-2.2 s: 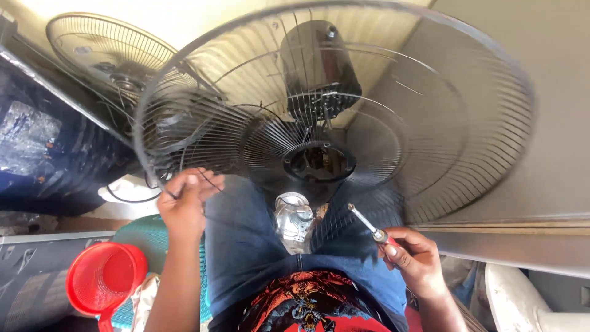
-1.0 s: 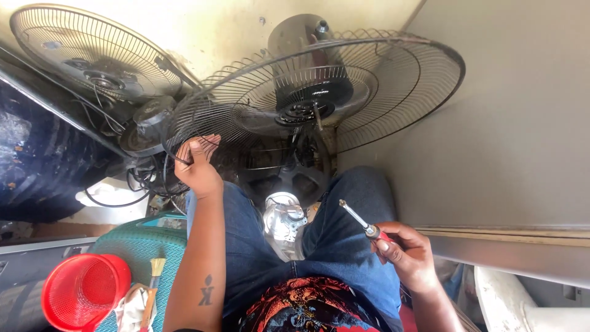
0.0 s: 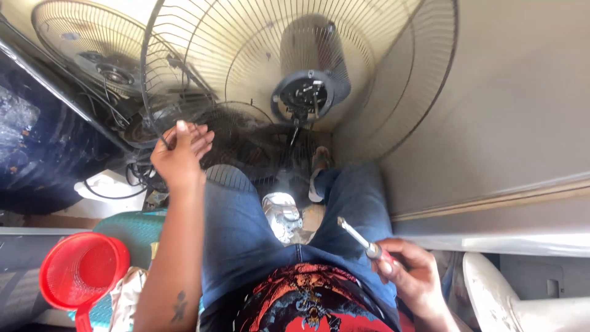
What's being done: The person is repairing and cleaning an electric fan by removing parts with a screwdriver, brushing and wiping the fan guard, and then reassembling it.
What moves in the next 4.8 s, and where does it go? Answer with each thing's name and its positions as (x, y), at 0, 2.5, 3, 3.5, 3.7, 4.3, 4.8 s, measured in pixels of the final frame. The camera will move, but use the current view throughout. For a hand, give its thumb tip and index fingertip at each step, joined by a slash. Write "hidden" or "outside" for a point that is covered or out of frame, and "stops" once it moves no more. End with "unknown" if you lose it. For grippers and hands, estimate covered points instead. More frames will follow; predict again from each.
black wire fan guard: (302, 90) (302, 124) (302, 124) (302, 124) (302, 124) (300, 148) (314, 92)
red-handled screwdriver: (372, 250) hidden (354, 247) (363, 232) (358, 231) (364, 232) (363, 232)
black fan motor head: (313, 66) (332, 66) (324, 61) stops
left hand: (180, 125)/(186, 128) (357, 34)/(343, 42) (347, 30)/(339, 24) unknown

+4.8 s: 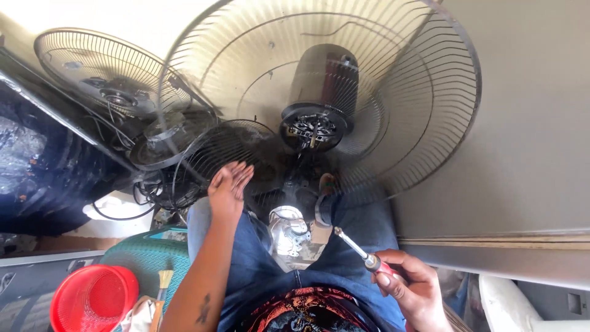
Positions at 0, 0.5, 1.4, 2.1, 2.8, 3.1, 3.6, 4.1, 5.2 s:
black wire fan guard: (315, 109) (321, 109) (333, 105) (312, 109) (311, 114) (306, 113) (321, 115) (328, 98) (329, 102)
red-handled screwdriver: (372, 262) (360, 228) (368, 187) (399, 190) (397, 199) (393, 201) (375, 198) (352, 188) (350, 181)
left hand: (225, 173)/(236, 167) (243, 158)/(253, 155) (243, 145)/(254, 145) (238, 155)/(228, 156) (218, 102)/(186, 75) (209, 119)/(203, 92) (211, 98)/(205, 90) (218, 92)/(212, 83) (226, 83)/(214, 79)
right hand: (379, 277)/(374, 261) (368, 246)/(362, 232) (375, 201)/(371, 191) (406, 204)/(401, 193) (405, 220)/(400, 205) (401, 219)/(396, 204) (384, 216)/(378, 203) (360, 211)/(355, 195) (356, 197)/(354, 186)

